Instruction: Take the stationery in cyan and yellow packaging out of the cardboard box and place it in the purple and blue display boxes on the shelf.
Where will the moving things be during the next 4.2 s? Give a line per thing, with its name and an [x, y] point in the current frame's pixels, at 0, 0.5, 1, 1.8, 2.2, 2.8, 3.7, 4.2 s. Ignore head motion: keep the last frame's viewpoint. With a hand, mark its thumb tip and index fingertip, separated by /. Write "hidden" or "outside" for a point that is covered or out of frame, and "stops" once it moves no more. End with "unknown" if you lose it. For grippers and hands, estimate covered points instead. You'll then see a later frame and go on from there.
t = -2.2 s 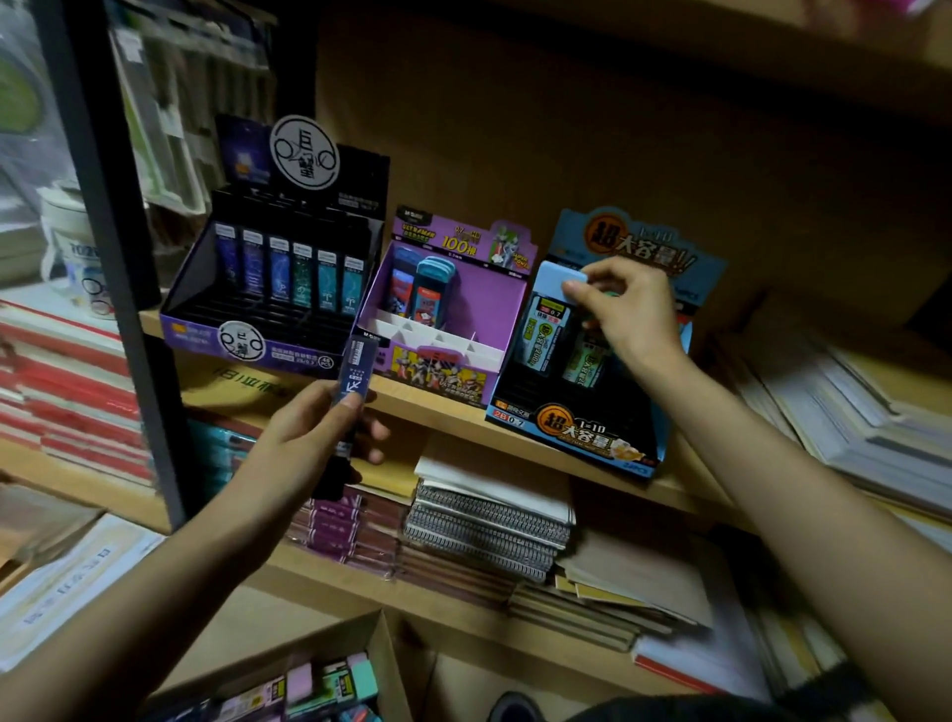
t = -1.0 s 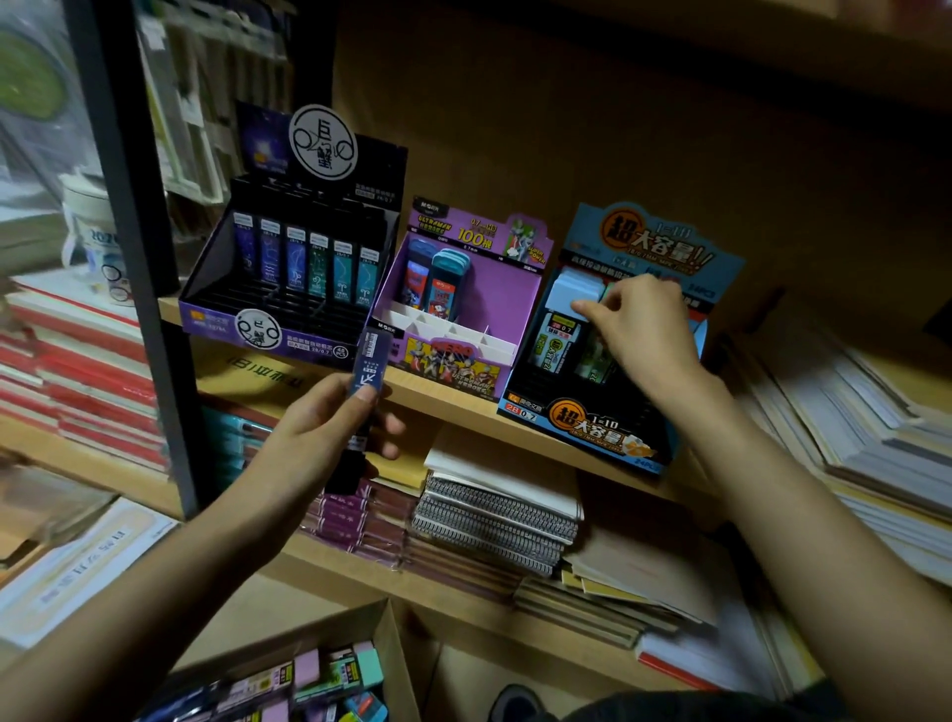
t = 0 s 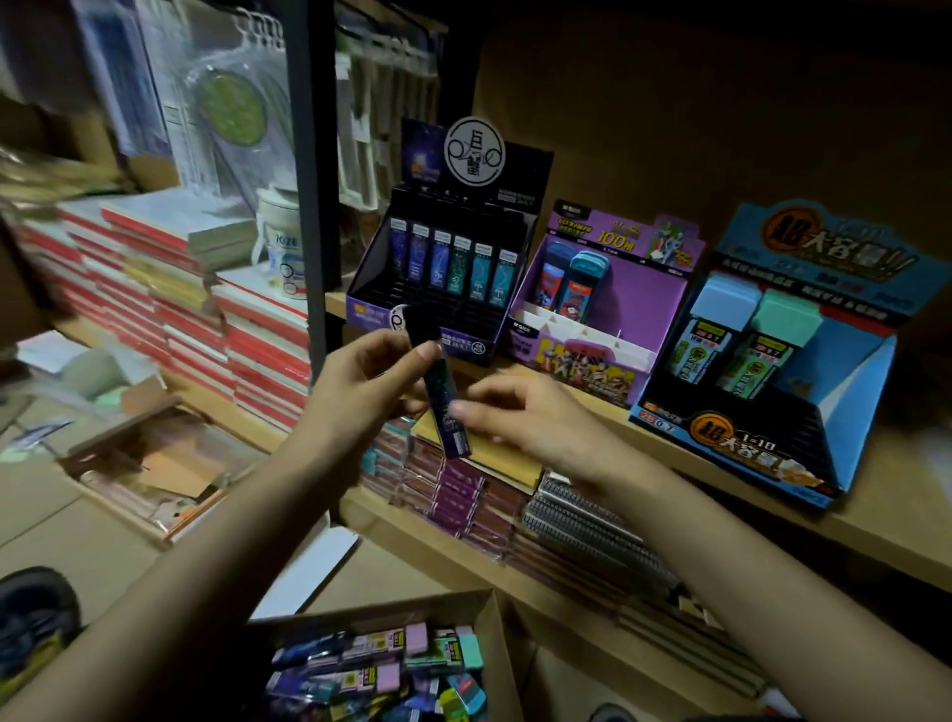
slim dark blue lead tube: [439, 384] [421, 383] [416, 225] [395, 241] stops
yellow lead case: hidden hidden hidden hidden hidden hidden outside [349, 704]
left hand: [432, 349]/[442, 356] [424, 358]/[435, 342] [380, 317]/[345, 271] [349, 325]/[334, 292] [332, 534]/[332, 521] outside outside outside
right hand: [447, 405]/[444, 406] [426, 336]/[419, 322] [422, 189]/[424, 179] [397, 221]/[416, 240] [424, 432]/[419, 424] outside outside outside/[451, 719]

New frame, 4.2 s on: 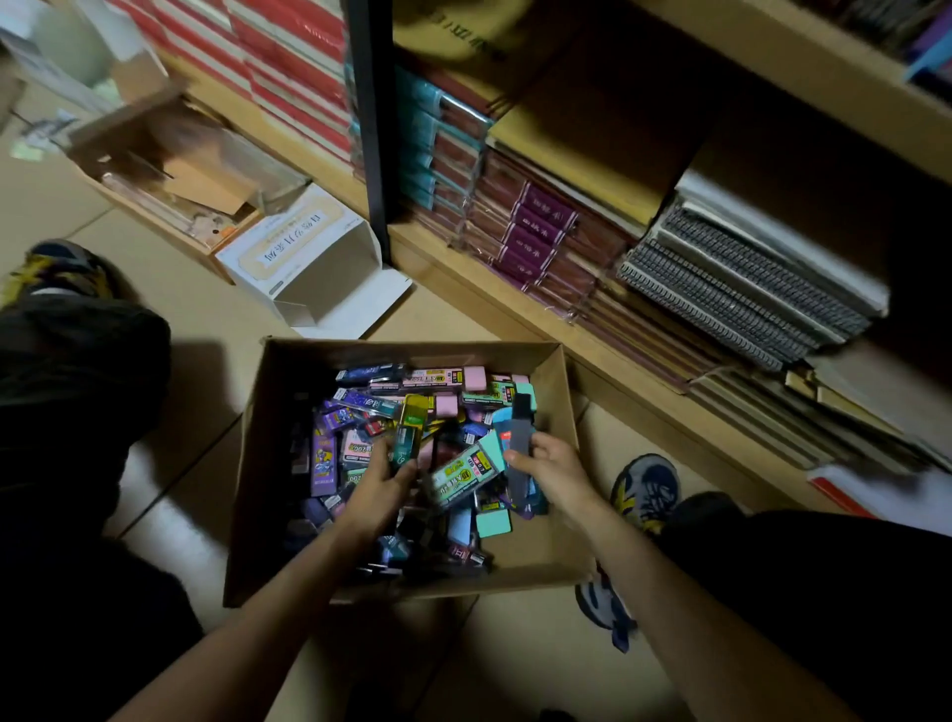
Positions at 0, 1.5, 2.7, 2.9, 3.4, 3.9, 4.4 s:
slim teal lead tube: [519, 451] outside outside outside outside outside outside
mint-capped wide lead case: [467, 470] outside outside outside outside outside outside
yellow lead case: [414, 420] outside outside outside outside outside outside
slim teal lead tube: [403, 454] outside outside outside outside outside hidden
left hand: [416, 456]/[413, 443] outside outside outside outside outside outside
right hand: [506, 458]/[509, 444] outside outside outside outside outside outside

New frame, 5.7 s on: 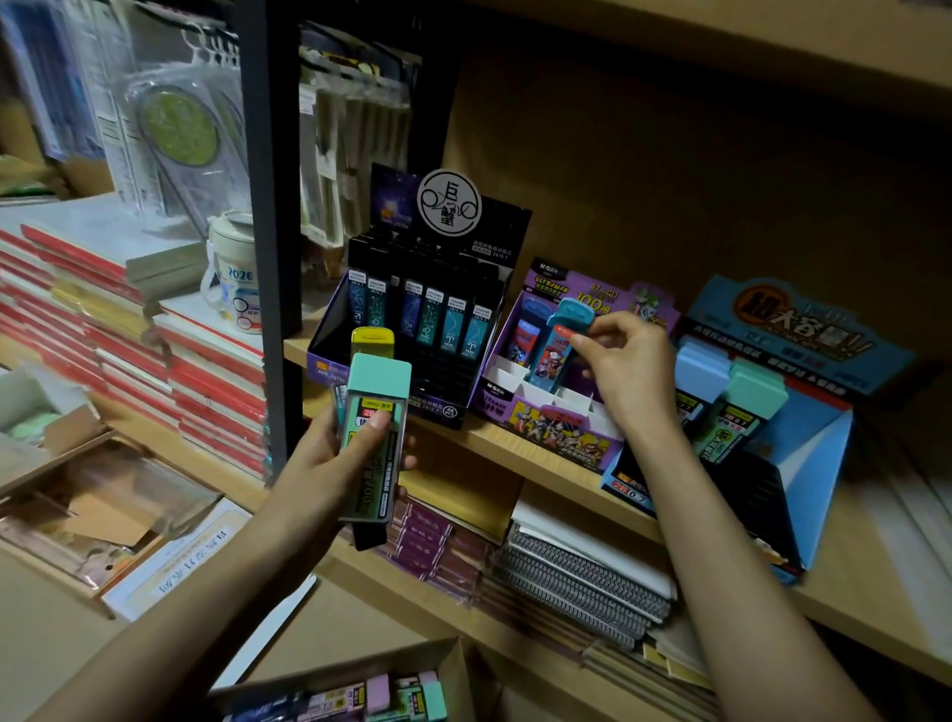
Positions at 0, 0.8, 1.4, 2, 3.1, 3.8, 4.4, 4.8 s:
blue cartoon lead case: [558, 345] [548, 364] stops
mint-capped wide lead case: [372, 438] [395, 443] [648, 381] [743, 420] stops
yellow lead case: [372, 347] [401, 349] [471, 405] [532, 425] [530, 410] [586, 371] stops
slim teal lead tube: hidden [364, 421] [449, 487] [512, 501] [486, 487] [436, 468] [420, 430] [479, 430]
left hand: [379, 418]/[389, 394] [407, 429]/[414, 398] [468, 432]/[481, 422] [533, 461]/[536, 448] [506, 455]/[519, 439] [450, 421]/[461, 434] [413, 388]/[431, 381] [443, 424]/[448, 416]
right hand: [574, 331]/[581, 327] [429, 397]/[426, 395] [691, 364]/[696, 358] [779, 407]/[782, 386] [558, 388]/[560, 373] [610, 363]/[608, 350] [435, 456]/[404, 472] [516, 443]/[514, 431]

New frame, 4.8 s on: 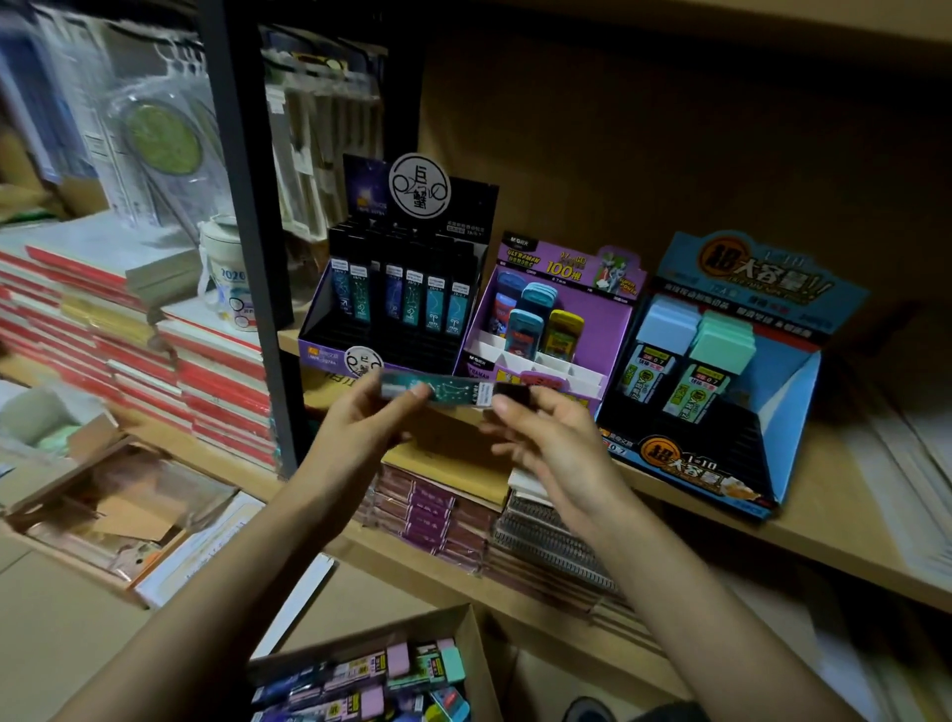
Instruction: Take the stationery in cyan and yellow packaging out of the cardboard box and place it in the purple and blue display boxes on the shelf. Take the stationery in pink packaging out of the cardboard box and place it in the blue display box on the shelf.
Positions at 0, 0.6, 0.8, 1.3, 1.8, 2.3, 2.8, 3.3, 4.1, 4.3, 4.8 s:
slim teal lead tube: [454, 392] [620, 410] [662, 395] [457, 302] [385, 281] [399, 290] [384, 292] stops
pink wide lead case: hidden hidden hidden hidden hidden hidden hidden hidden [348, 711] [348, 711] [367, 706]
left hand: [421, 389]/[428, 383] [583, 464]/[570, 420] [517, 403]/[505, 353] [384, 397]/[382, 348] [371, 369]/[355, 332] [370, 368]/[354, 333] [343, 354]/[328, 318] [318, 610]/[314, 585] outside/[282, 684] outside/[284, 678] outside/[300, 688]
right hand: [493, 403]/[491, 392] [633, 371]/[640, 363] [678, 356]/[689, 344] [469, 269]/[472, 255] [395, 254]/[396, 242] [405, 263]/[408, 246] [387, 283]/[404, 290] [413, 553]/[413, 533] [404, 705]/[422, 687] [383, 679]/[412, 680] [374, 681]/[410, 685]

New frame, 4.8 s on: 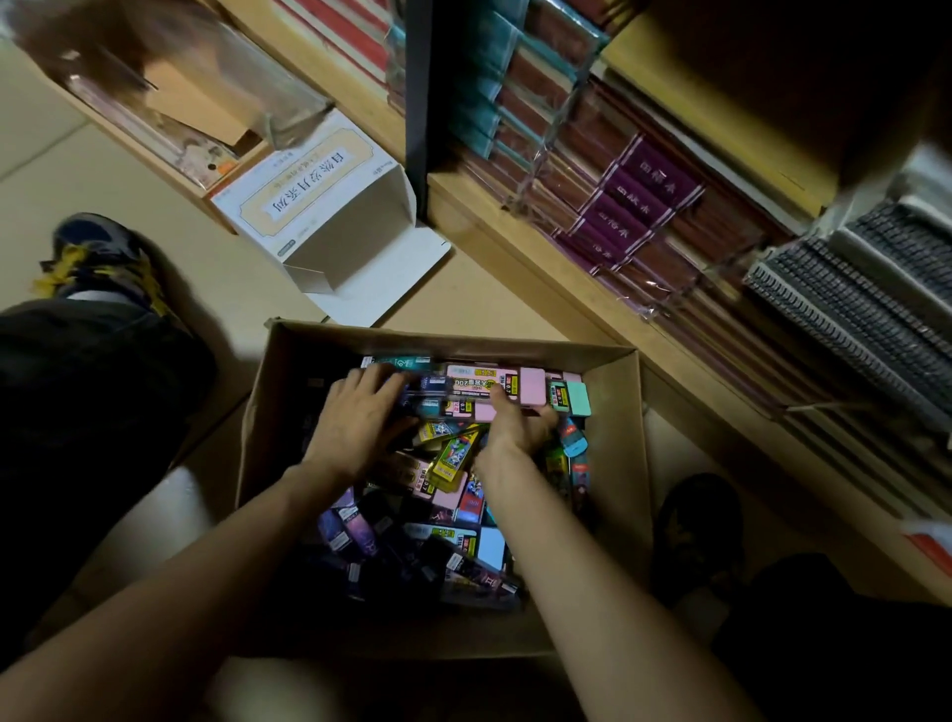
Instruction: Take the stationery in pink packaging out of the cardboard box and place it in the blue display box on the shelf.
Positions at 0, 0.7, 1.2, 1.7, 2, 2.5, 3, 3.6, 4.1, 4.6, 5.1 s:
pink wide lead case: [479, 409] [520, 443] [516, 477] [548, 494] [622, 484] hidden hidden hidden hidden hidden hidden
mint-capped wide lead case: [562, 397] [560, 415] [520, 423] [520, 448] [584, 420] hidden hidden hidden hidden hidden hidden
slim navy lead tube: hidden [404, 409] [445, 452] [480, 440] [519, 404] hidden hidden hidden hidden hidden hidden
slim purple and teal lead tubes: hidden [392, 401] [458, 455] hidden hidden hidden hidden hidden hidden hidden hidden
left hand: [416, 415]/[408, 370] [415, 434]/[386, 418] [457, 441]/[458, 457] [539, 454]/[541, 430] [591, 409]/[597, 383] unknown
right hand: [490, 389]/[525, 403] [514, 451]/[525, 438] [517, 480]/[519, 448] [551, 489]/[550, 458] [623, 468]/[651, 436] unknown

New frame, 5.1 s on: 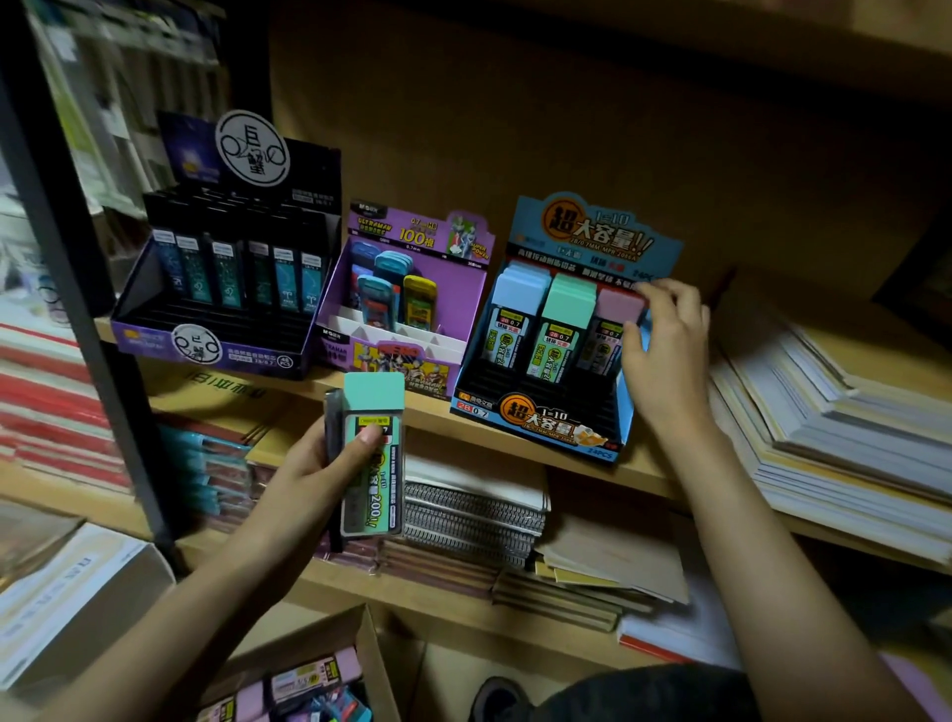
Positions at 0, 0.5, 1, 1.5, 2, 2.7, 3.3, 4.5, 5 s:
mint-capped wide lead case: [372, 454] [404, 460] [588, 318] [557, 340] [557, 344] [551, 341] stops
slim navy lead tube: [333, 464] [361, 473] [339, 469] [331, 469] [331, 472] [289, 490] [171, 472] [113, 408] [163, 464]
slim purple and teal lead tubes: hidden hidden [364, 461] [356, 463] [356, 464] [337, 463] [260, 420] [156, 408] [156, 479]
left hand: [374, 429]/[387, 413] [393, 433]/[414, 410] [371, 424]/[390, 422] [361, 421]/[379, 421] [363, 423]/[383, 421] [323, 432]/[357, 433] [158, 437]/[186, 434] [102, 440]/[160, 426] [147, 445]/[192, 430]
right hand: [634, 319]/[639, 284] [415, 422]/[409, 414] [599, 303]/[604, 285] [566, 327]/[569, 303] [573, 326]/[590, 345] [343, 392]/[340, 409] [278, 350]/[272, 364] [215, 394]/[222, 377] [181, 390]/[171, 374]

